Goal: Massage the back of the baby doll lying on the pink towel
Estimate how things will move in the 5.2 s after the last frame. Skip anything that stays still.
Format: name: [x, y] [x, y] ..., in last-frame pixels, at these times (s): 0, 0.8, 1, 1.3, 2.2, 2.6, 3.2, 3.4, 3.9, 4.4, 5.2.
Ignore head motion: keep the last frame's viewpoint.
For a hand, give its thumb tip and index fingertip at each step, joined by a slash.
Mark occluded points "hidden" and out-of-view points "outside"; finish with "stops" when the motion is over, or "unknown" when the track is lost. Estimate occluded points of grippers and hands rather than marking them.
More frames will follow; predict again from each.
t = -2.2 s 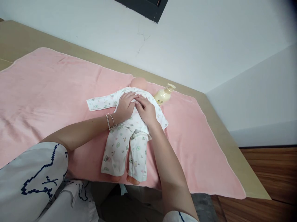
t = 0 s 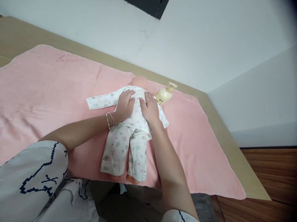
left hand: [133, 97]/[137, 93] [137, 97]/[138, 94] [138, 99]/[139, 93] [137, 98]/[138, 88] [138, 99]/[133, 83] [137, 99]/[138, 90] [136, 99]/[136, 88] [137, 99]/[136, 88] [136, 99]/[137, 90] [138, 101]/[138, 93] [137, 101]/[136, 96]
right hand: [140, 99]/[144, 93] [137, 102]/[137, 95] [139, 99]/[138, 92] [135, 102]/[134, 95] [140, 97]/[143, 92] [137, 98]/[135, 91] [139, 99]/[142, 92] [136, 101]/[140, 94] [135, 102]/[134, 95] [134, 103]/[132, 94] [139, 101]/[138, 94]

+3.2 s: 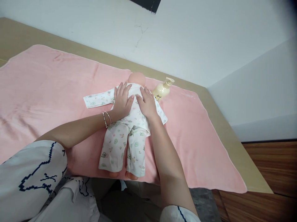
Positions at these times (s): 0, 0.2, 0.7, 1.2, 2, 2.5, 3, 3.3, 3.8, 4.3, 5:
left hand: [133, 96]/[132, 85] [133, 96]/[132, 85] [132, 96]/[134, 87] [134, 97]/[135, 90] [134, 98]/[133, 93] [132, 94]/[132, 88] [133, 95]/[134, 94] [132, 95]/[134, 90] [132, 94]/[136, 93] [131, 94]/[135, 89] [132, 93]/[138, 91]
right hand: [136, 96]/[139, 89] [133, 98]/[137, 91] [132, 99]/[131, 92] [131, 100]/[129, 91] [136, 98]/[135, 91] [135, 100]/[135, 94] [137, 99]/[138, 93] [137, 98]/[137, 93] [136, 100]/[137, 94] [136, 97]/[139, 89] [138, 100]/[134, 96]

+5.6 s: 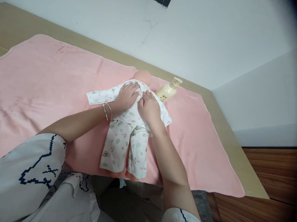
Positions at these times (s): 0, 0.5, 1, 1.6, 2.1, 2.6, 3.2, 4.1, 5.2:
left hand: [137, 92]/[141, 87] [137, 98]/[143, 95] [137, 98]/[139, 95] [136, 97]/[138, 85] [137, 98]/[140, 89] [136, 98]/[139, 88] [137, 98]/[139, 92] [137, 99]/[140, 101] [137, 97]/[138, 87]
right hand: [142, 99]/[141, 92] [143, 98]/[141, 89] [143, 98]/[143, 89] [143, 98]/[144, 88] [144, 98]/[143, 90] [142, 100]/[142, 92] [143, 98]/[146, 92] [143, 98]/[146, 88] [141, 96]/[144, 92]

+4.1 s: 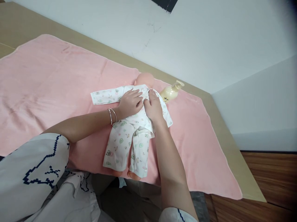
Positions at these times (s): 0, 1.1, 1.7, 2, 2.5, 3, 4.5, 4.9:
left hand: [140, 100]/[143, 102] [140, 98]/[141, 89] [139, 99]/[141, 91] [139, 99]/[141, 92] [140, 99]/[139, 89] [140, 99]/[140, 91] [166, 75]/[173, 79] [163, 65]/[166, 74]
right hand: [145, 100]/[149, 90] [145, 97]/[147, 94] [144, 97]/[147, 91] [145, 97]/[154, 85] [144, 99]/[145, 90] [145, 98]/[150, 87] [174, 92]/[188, 76] [169, 96]/[180, 82]

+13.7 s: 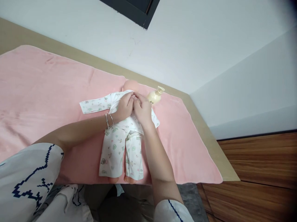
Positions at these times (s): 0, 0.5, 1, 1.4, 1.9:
left hand: [134, 94]/[137, 96] [130, 99]/[131, 92] [132, 102]/[133, 94] stops
right hand: [135, 97]/[130, 93] [127, 105]/[127, 96] [127, 104]/[127, 96] [130, 103]/[132, 96] [135, 101]/[138, 98]

